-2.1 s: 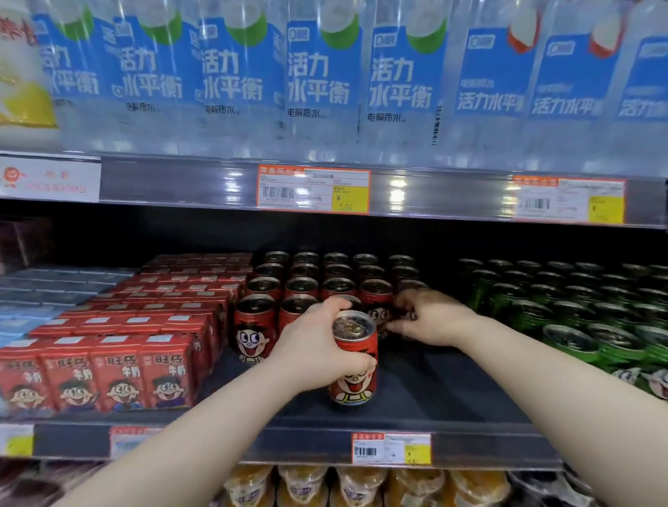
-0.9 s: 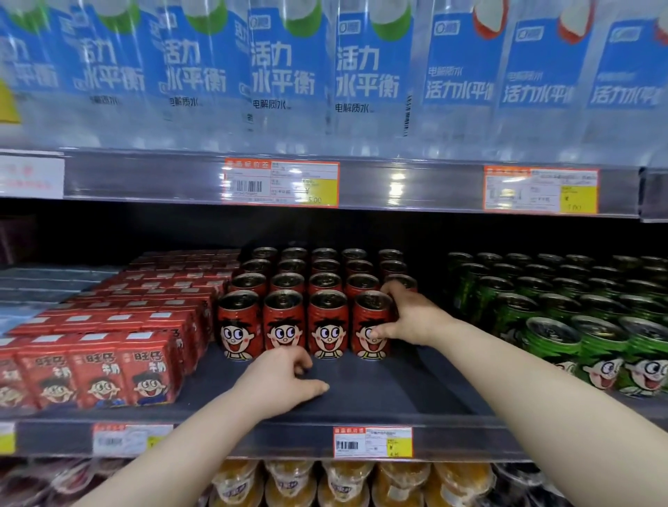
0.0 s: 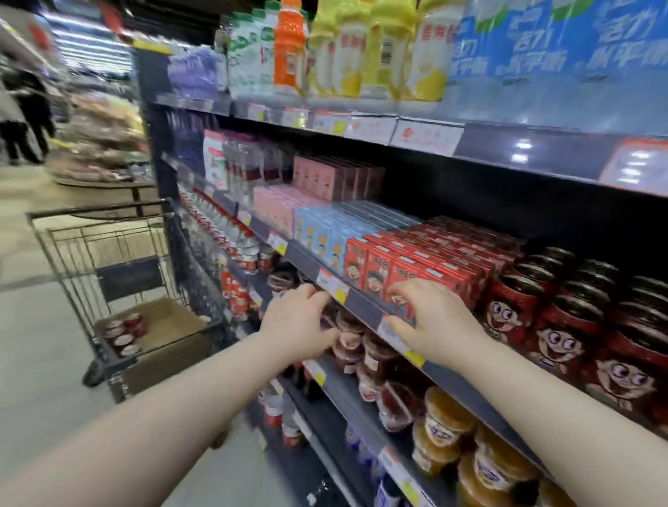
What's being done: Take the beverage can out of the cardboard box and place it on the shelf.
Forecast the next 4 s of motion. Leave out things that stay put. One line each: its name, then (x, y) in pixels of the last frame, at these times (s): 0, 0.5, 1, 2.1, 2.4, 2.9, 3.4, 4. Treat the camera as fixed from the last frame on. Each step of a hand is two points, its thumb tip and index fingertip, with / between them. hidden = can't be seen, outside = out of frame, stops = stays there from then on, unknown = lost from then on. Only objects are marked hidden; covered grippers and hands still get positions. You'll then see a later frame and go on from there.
red cartoon-face beverage can: (130, 353) (130, 353) (130, 353) (130, 353) (138, 360) (153, 350) (156, 294) (141, 264)
red cartoon-face beverage can: (123, 344) (123, 344) (123, 344) (123, 344) (133, 358) (140, 350) (132, 295) (121, 255)
left hand: (342, 325)/(329, 295) (123, 322)/(114, 300) (63, 307)/(57, 293) (134, 335)/(141, 330) (127, 359)/(147, 350) (134, 352)/(145, 344) (132, 300)/(140, 295) (130, 265)/(142, 257)
right hand: (382, 311)/(384, 282) (177, 301)/(189, 283) (118, 291)/(127, 275) (132, 352)/(149, 347) (130, 366)/(149, 358) (150, 356)/(162, 346) (148, 300)/(167, 294) (137, 270)/(166, 259)

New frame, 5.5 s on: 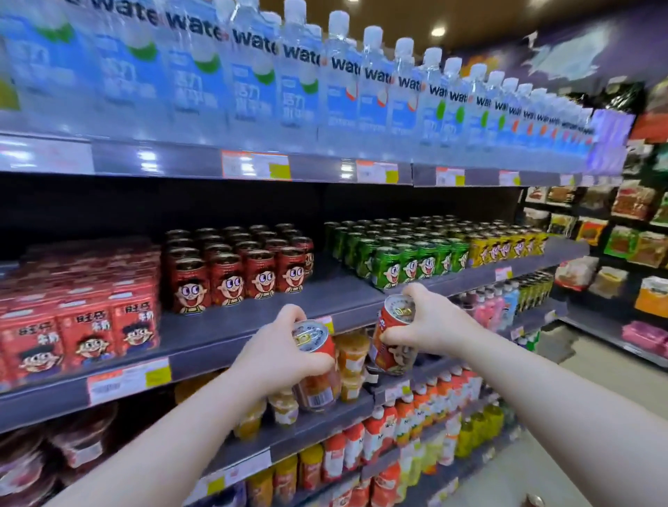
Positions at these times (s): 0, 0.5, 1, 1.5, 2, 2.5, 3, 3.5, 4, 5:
red cartoon-face beverage can: (396, 335) (330, 269) (317, 268) (321, 264) (320, 256) (320, 256) (320, 256) (320, 256) (320, 256) hidden
red cartoon-face beverage can: (314, 365) (285, 297) (270, 292) (226, 294) (225, 295) (213, 296) (204, 298) (204, 297) (205, 301) hidden
left hand: (333, 359)/(312, 322) (291, 292)/(262, 276) (277, 289)/(238, 275) (237, 293)/(210, 267) (194, 285)/(170, 258) (166, 321)/(140, 276) (165, 323)/(139, 275) (165, 323)/(141, 276) (145, 323)/(108, 277) unknown
right hand: (378, 335)/(398, 297) (320, 266)/(325, 249) (316, 272)/(315, 244) (305, 243)/(304, 227) (229, 293)/(192, 266) (207, 303)/(189, 267) (194, 302)/(193, 272) (191, 302)/(194, 274) (174, 294)/(167, 263) unknown

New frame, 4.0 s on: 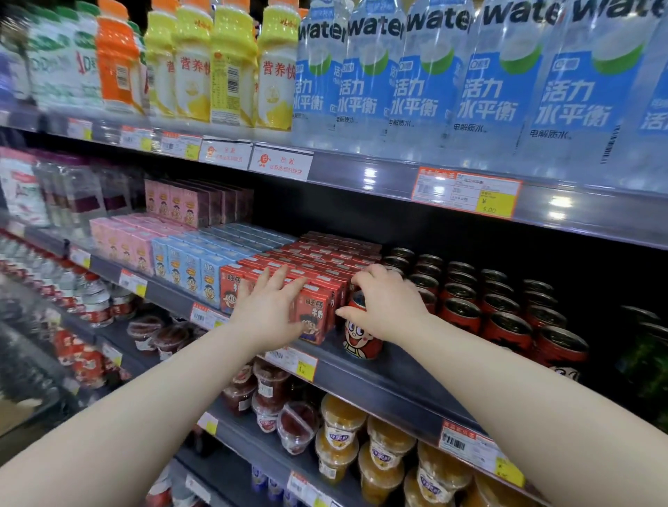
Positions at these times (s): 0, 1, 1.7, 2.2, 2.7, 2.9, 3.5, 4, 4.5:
left hand: (308, 318)/(306, 268) outside outside outside outside outside outside outside outside
right hand: (334, 305)/(350, 274) outside outside outside outside outside outside outside outside

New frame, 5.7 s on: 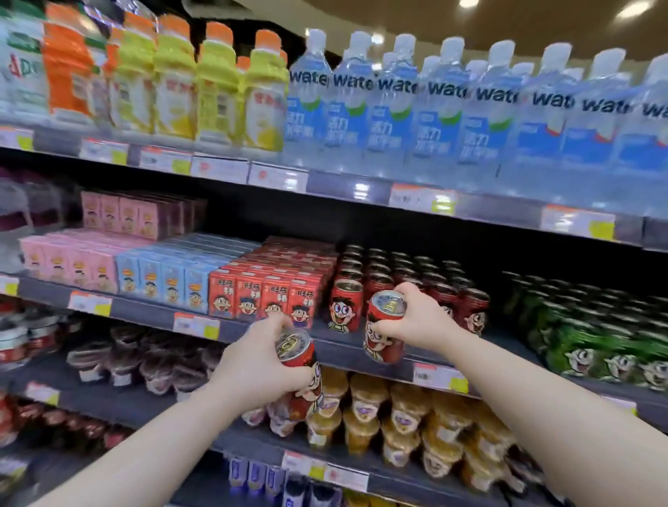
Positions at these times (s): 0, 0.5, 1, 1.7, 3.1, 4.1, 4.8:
red cartoon-face beverage can: (385, 327) (419, 306) (402, 295) (411, 286) (411, 286) (411, 286) hidden
red cartoon-face beverage can: (300, 373) (344, 349) (338, 322) (428, 316) (416, 314) (422, 307) hidden
left hand: (314, 371)/(298, 324) (355, 349)/(335, 316) (347, 322)/(336, 291) (432, 319)/(438, 292) (374, 304)/(375, 283) (270, 317)/(247, 286) outside
right hand: (369, 326)/(391, 297) (379, 318)/(384, 286) (380, 314)/(375, 281) (466, 319)/(465, 306) (410, 318)/(421, 289) (299, 311)/(293, 287) outside

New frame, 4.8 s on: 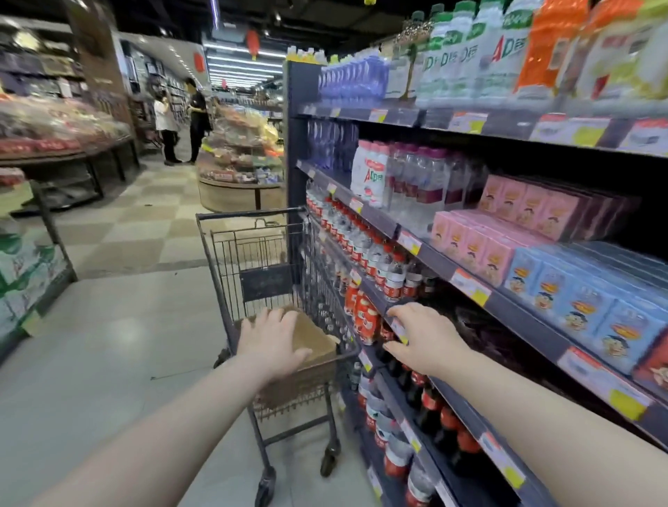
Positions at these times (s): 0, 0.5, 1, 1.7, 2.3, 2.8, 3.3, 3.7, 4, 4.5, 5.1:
red cartoon-face beverage can: (266, 330) (266, 330) (266, 330) (266, 330) (267, 328) (278, 300) (298, 262) (325, 261) (343, 312) hidden hidden
red cartoon-face beverage can: (253, 333) (253, 333) (253, 333) (253, 333) (253, 334) (258, 307) (272, 267) (305, 263) (331, 301) outside hidden
left hand: (315, 345)/(297, 309) (258, 302)/(249, 281) (268, 281)/(258, 271) (266, 321)/(250, 317) (261, 333)/(247, 328) (264, 307)/(253, 300) (275, 271)/(272, 261) (304, 264)/(311, 255) (329, 307)/(338, 290) outside unknown
right hand: (381, 340)/(386, 310) (290, 292)/(297, 275) (289, 278)/(290, 271) (270, 322)/(272, 314) (264, 332)/(269, 322) (273, 303)/(282, 292) (288, 264)/(308, 255) (318, 265)/(346, 255) (343, 315)/(381, 308) unknown

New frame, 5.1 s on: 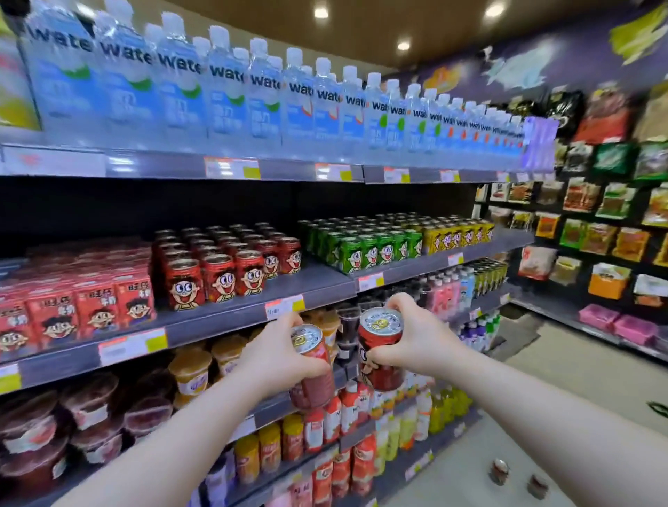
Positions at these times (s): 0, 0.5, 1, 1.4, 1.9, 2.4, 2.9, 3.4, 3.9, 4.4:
red cartoon-face beverage can: (381, 348) (313, 257) (288, 260) stops
red cartoon-face beverage can: (309, 366) (271, 290) (246, 288) (263, 266) (315, 250) (306, 261) stops
left hand: (333, 363)/(308, 328) (284, 287)/(262, 266) (260, 284)/(226, 269) (275, 267)/(250, 252) (325, 250)/(305, 233) (311, 259)/(289, 234) (282, 262)/(274, 245) stops
right hand: (367, 353)/(384, 313) (302, 267)/(312, 241) (285, 270)/(266, 251) (277, 267)/(260, 245) (318, 247)/(310, 235) (312, 258)/(298, 237) (305, 262)/(295, 245) (297, 257)/(295, 243) (297, 260)/(295, 244) (303, 260)/(291, 240)

